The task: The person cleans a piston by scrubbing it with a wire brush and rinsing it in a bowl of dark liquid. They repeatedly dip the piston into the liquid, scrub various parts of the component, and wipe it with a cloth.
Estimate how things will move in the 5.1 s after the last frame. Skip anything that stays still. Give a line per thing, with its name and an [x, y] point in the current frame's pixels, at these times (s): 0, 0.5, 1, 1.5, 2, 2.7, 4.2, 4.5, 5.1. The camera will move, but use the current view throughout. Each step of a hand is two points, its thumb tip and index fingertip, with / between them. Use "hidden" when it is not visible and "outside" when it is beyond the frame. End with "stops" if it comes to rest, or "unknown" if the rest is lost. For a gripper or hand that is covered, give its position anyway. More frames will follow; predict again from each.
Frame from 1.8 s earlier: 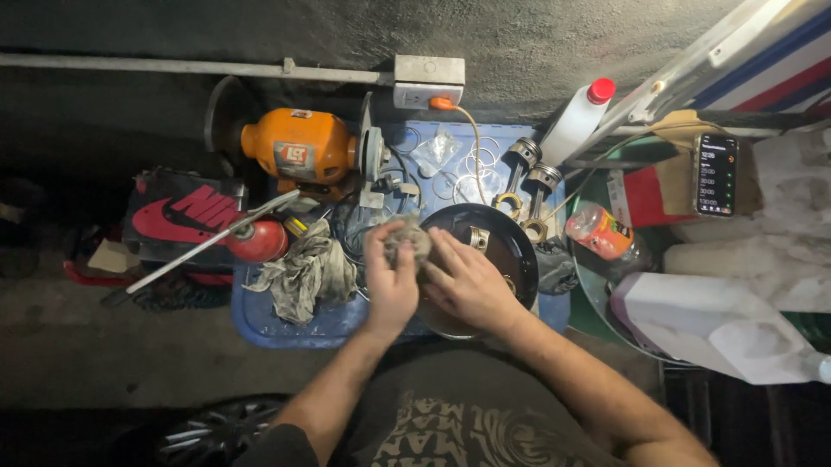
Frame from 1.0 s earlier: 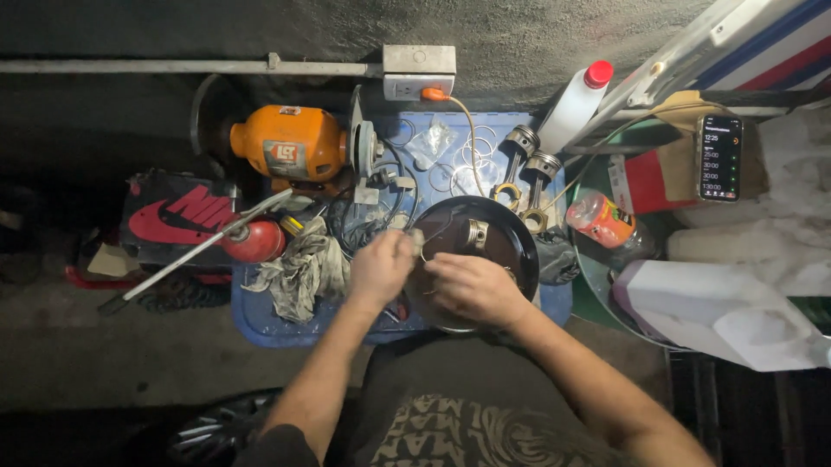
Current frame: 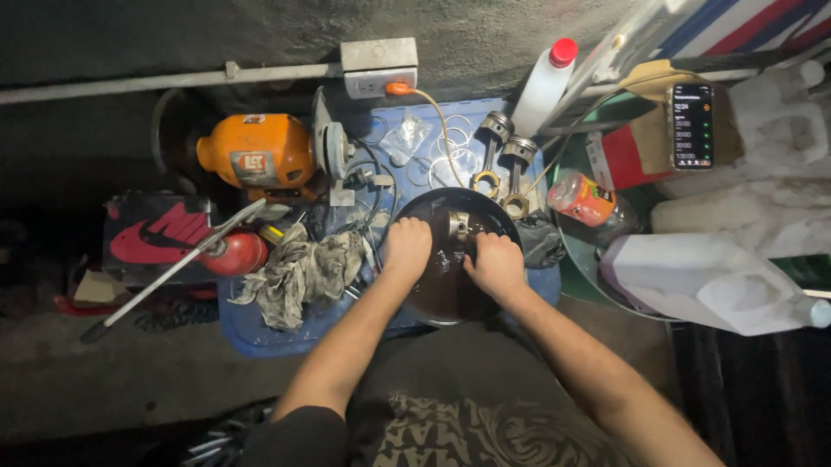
metal piston with connecting rod: [458, 224] [458, 229] [455, 229] [455, 242] stops
small thin-handled wire brush: hidden [419, 211] [437, 235] [443, 237] [446, 239] hidden [441, 237] stops
left hand: [422, 229]/[419, 234] [422, 243]/[414, 240] [424, 241]/[419, 241] [443, 230]/[432, 225] [448, 238]/[436, 233] [456, 232]/[444, 232] [447, 221]/[436, 226] [456, 229]/[444, 234] [450, 227]/[440, 231]
right hand: [467, 259]/[481, 247] [472, 264]/[482, 256] [460, 249]/[480, 256] [447, 269]/[480, 260] [437, 265]/[476, 257] stops

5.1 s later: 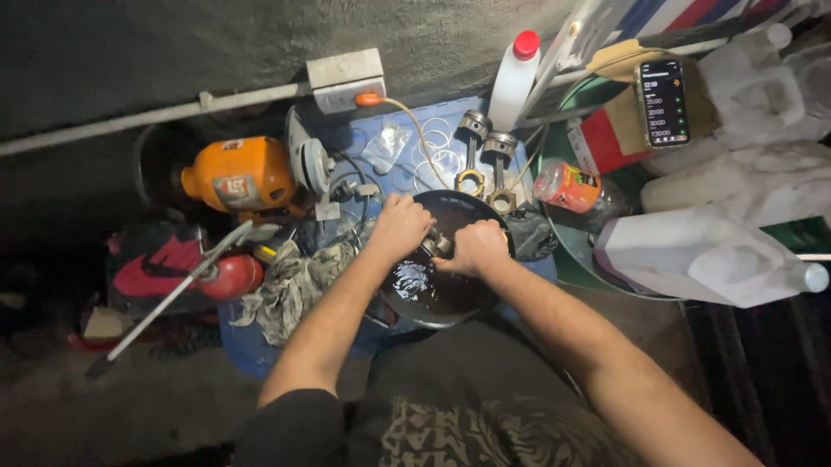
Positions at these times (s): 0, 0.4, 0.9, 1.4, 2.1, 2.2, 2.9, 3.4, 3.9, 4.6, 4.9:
small thin-handled wire brush: [430, 235] [425, 232] hidden hidden hidden hidden hidden [426, 239] [413, 229] [396, 216] [389, 210]

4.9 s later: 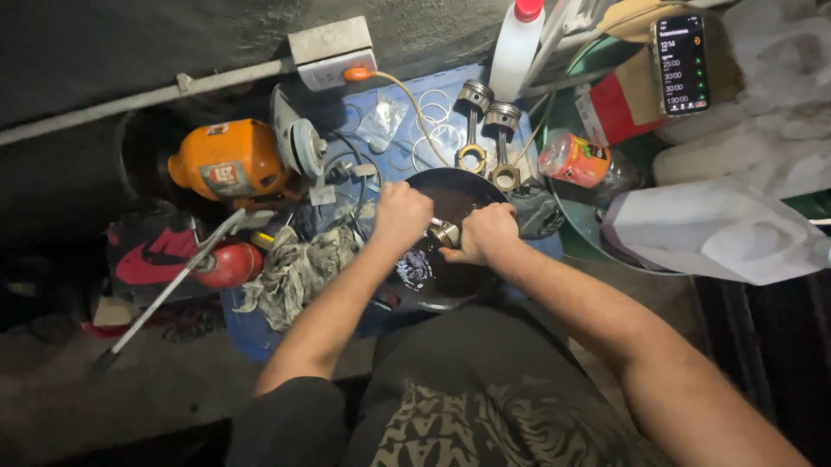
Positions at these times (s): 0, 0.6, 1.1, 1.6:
left hand: [431, 206]/[419, 213] [406, 215]/[402, 222] [439, 216]/[426, 223] [442, 219]/[429, 224]

